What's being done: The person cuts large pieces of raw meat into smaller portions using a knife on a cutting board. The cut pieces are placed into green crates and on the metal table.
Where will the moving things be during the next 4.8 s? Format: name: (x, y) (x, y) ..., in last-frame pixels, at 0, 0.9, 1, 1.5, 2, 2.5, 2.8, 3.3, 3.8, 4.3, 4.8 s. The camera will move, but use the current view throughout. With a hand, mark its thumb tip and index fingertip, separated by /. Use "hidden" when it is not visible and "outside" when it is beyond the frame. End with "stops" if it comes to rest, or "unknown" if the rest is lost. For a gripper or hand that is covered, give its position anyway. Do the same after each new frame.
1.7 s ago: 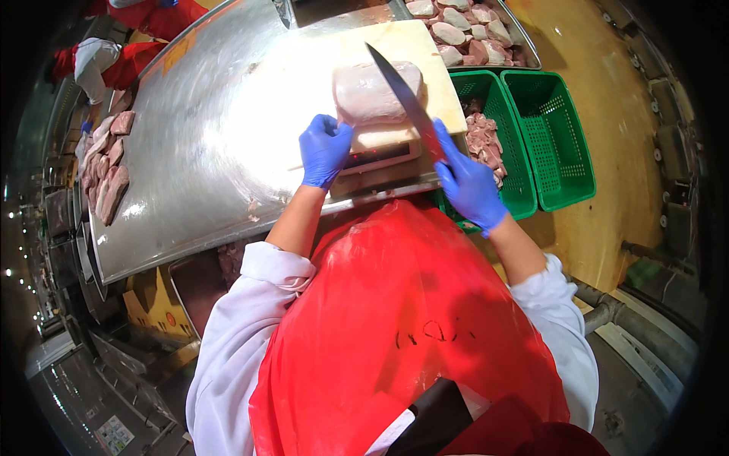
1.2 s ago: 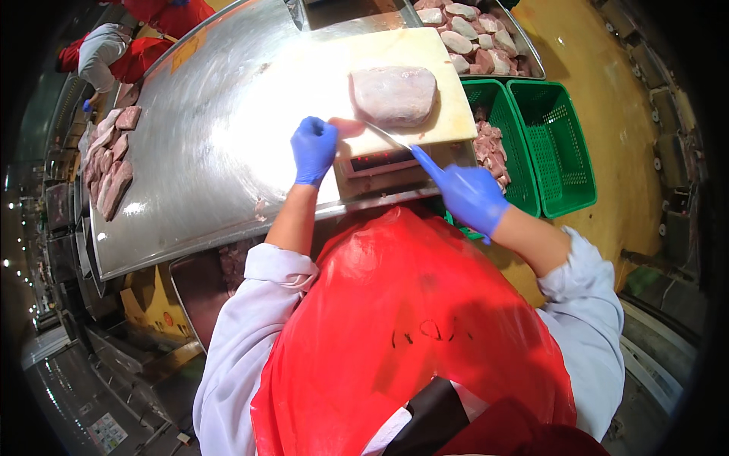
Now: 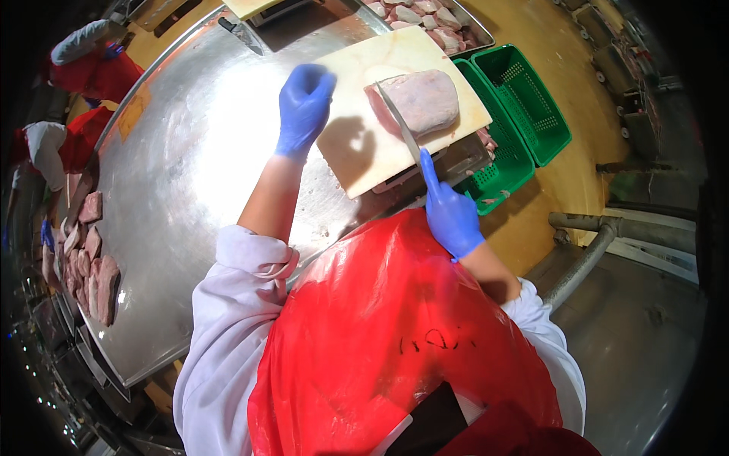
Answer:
large kitchen knife: (406, 132) (384, 104) (395, 142) (415, 86) (383, 95) (382, 113) (429, 188) (488, 178) (521, 166) (406, 95) (418, 143)
oval block of raw pork: (416, 104) (416, 104) (416, 104) (395, 105) (418, 101) stops
thin pork trimming: hidden hidden hidden hidden (379, 96) (376, 105) (332, 99) outside hidden hidden hidden
left hand: (333, 75)/(329, 76) (367, 108)/(361, 110) (357, 106)/(352, 107) (378, 94)/(375, 89) (374, 97)/(372, 93) (364, 98)/(361, 94) (322, 84)/(321, 85) outside (296, 77)/(297, 70) (298, 143)/(302, 119) (299, 159)/(302, 139)
right hand: (435, 199)/(428, 153) (403, 169)/(406, 119) (413, 208)/(415, 156) (412, 86)/(422, 64) (380, 126)/(402, 96) (394, 159)/(401, 118) (456, 250)/(449, 204) (482, 225)/(501, 189) (516, 202)/(529, 175) (438, 135)/(433, 95) (464, 177)/(442, 149)

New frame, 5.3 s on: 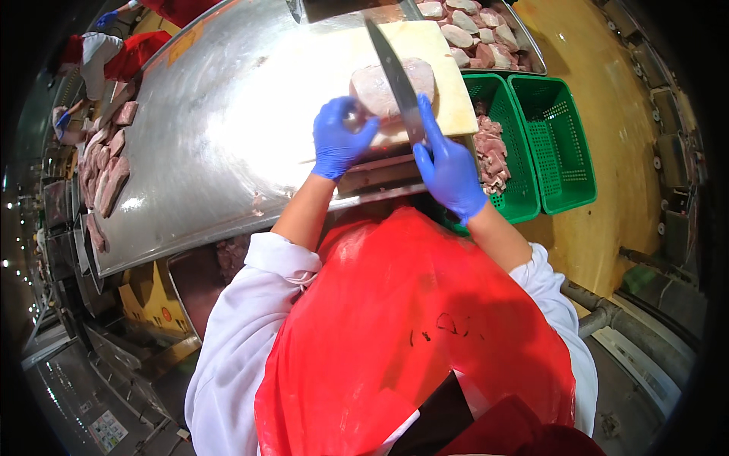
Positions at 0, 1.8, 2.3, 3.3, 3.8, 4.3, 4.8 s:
large kitchen knife: (402, 90) (418, 67) (352, 63) (351, 75) (413, 182) (377, 80) (378, 153)
left hand: (366, 113)/(353, 105) (363, 84)/(361, 82) (305, 121)/(308, 114) (348, 110)/(340, 112) (315, 86)/(313, 88) (318, 24)/(320, 17) (315, 64)/(312, 56)
right hand: (423, 148)/(428, 101) (405, 77)/(409, 70) (380, 113)/(378, 67) (379, 139)/(372, 94) (450, 236)/(435, 192) (382, 140)/(394, 96) (398, 211)/(392, 165)

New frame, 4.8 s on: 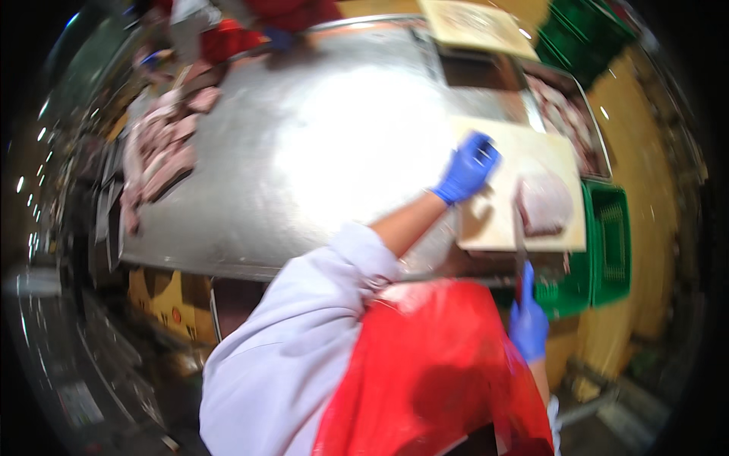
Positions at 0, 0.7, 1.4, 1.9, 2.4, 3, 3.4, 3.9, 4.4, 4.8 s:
large kitchen knife: (521, 253) (592, 305) (593, 293) (595, 269) (514, 208) (545, 280) (504, 197) (530, 259) (505, 231) (559, 270)
oval block of raw pork: (543, 203) (543, 203) (559, 210) (548, 198) (532, 213) stops
thin pork trimming: hidden hidden hidden hidden hidden hidden hidden (496, 241) (503, 245) (454, 222)
left hand: (497, 155)/(490, 143) (484, 164)/(476, 146) (546, 222)/(548, 176) (514, 191)/(511, 154) (427, 180)/(424, 170) (497, 236)/(499, 226) (478, 226)/(479, 219) (454, 215)/(451, 210) (488, 246)/(494, 240) (442, 223)/(440, 219)
right hand: (522, 305)/(533, 268) (582, 318)/(603, 303) (581, 310)/(602, 293) (583, 292)/(602, 271) (524, 251)/(533, 217) (566, 311)/(565, 280) (517, 252)/(523, 215) (556, 301)/(552, 268) (545, 264)/(523, 233) (589, 297)/(580, 274)

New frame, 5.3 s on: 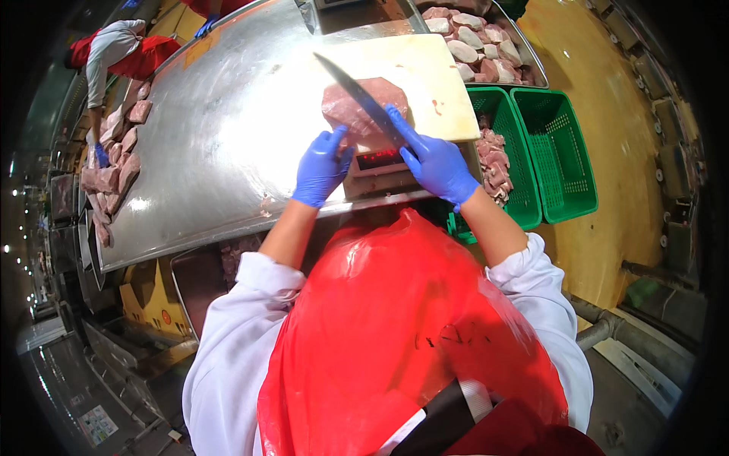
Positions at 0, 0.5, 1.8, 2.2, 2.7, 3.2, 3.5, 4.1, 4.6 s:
large kitchen knife: (370, 106) (345, 133) (437, 168) (447, 168) (429, 77) (411, 83) (397, 130) (380, 87) (391, 167)
oval block of raw pork: (364, 107) (361, 104) (361, 104) (361, 104) (365, 108) (375, 92) stops
thin pork trimming: hidden hidden (319, 187) (497, 91) hidden hidden hidden hidden hidden
left hand: (342, 147)/(338, 133) (343, 149)/(339, 148) (314, 170)/(316, 170) (466, 64)/(459, 36) (335, 108)/(315, 111) (270, 73)/(294, 66) (260, 108)/(272, 99) (351, 135)/(347, 127) (333, 128)/(334, 126)
right hand: (409, 154)/(394, 113) (393, 153)/(356, 125) (490, 194)/(455, 166) (466, 207)/(465, 167) (422, 86)/(421, 69) (415, 122)/(419, 89) (438, 164)/(416, 129) (406, 141)/(405, 97) (428, 219)/(416, 172)

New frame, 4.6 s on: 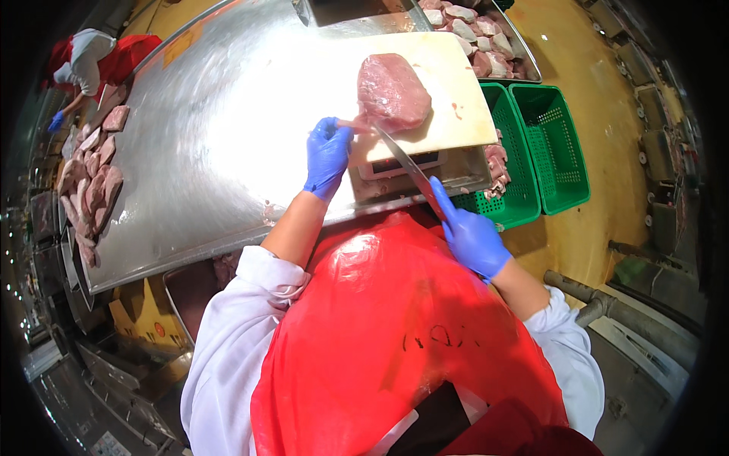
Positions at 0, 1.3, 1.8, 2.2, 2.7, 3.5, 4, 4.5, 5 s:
large kitchen knife: (413, 172) (385, 118) (357, 106) (423, 75) (391, 102) (382, 88) (379, 154) (516, 160) (506, 157)
oval block of raw pork: (393, 92) (393, 92) (393, 92) (383, 95) (413, 96) (413, 96) (413, 96) (418, 93) (417, 111)
thin pork trimming: (355, 125) (425, 85) (573, 92) hidden hidden hidden hidden hidden hidden
left hand: (350, 130)/(350, 128) (429, 91)/(430, 91) (559, 98)/(556, 87) (356, 90)/(351, 83) (260, 102)/(270, 95) (357, 116)/(350, 117) (400, 84)/(394, 74) (424, 115)/(417, 75) (374, 114)/(358, 46)
right hand: (451, 224)/(441, 178) (374, 154)/(388, 137) (378, 113)/(372, 97) (421, 82)/(439, 56) (419, 145)/(413, 102) (402, 136)/(406, 93) (407, 189)/(399, 140) (506, 178)/(526, 154) (497, 184)/(515, 157)

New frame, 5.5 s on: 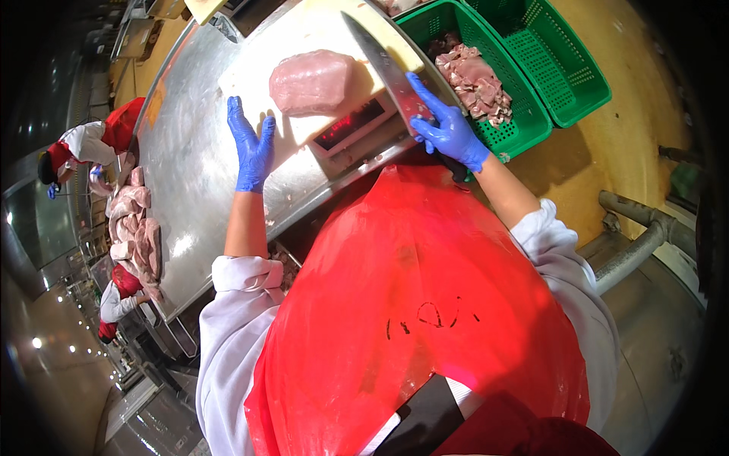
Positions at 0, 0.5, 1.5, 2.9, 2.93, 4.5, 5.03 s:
large kitchen knife: (395, 82) (370, 74) (342, 66) (260, 233) (262, 235) (241, 214) (260, 241)
steel tub of meat scraps: (287, 260) (287, 260) (287, 260) (271, 332) (269, 332) hidden hidden
long raw pork loin: hidden hidden (145, 251) (145, 251) (145, 251) (174, 242) (170, 258)
left hand: (271, 118)/(237, 99) (282, 126)/(241, 106) (284, 245)/(258, 245) (327, 312)/(320, 314) (326, 312)/(320, 315) (179, 210)/(170, 205) (187, 234)/(181, 226)
right hand: (414, 123)/(411, 77) (392, 111)/(387, 68) (362, 89)/(352, 57) (286, 250)/(275, 228) (287, 252)/(276, 230) (247, 239)/(251, 222) (264, 262)/(267, 248)

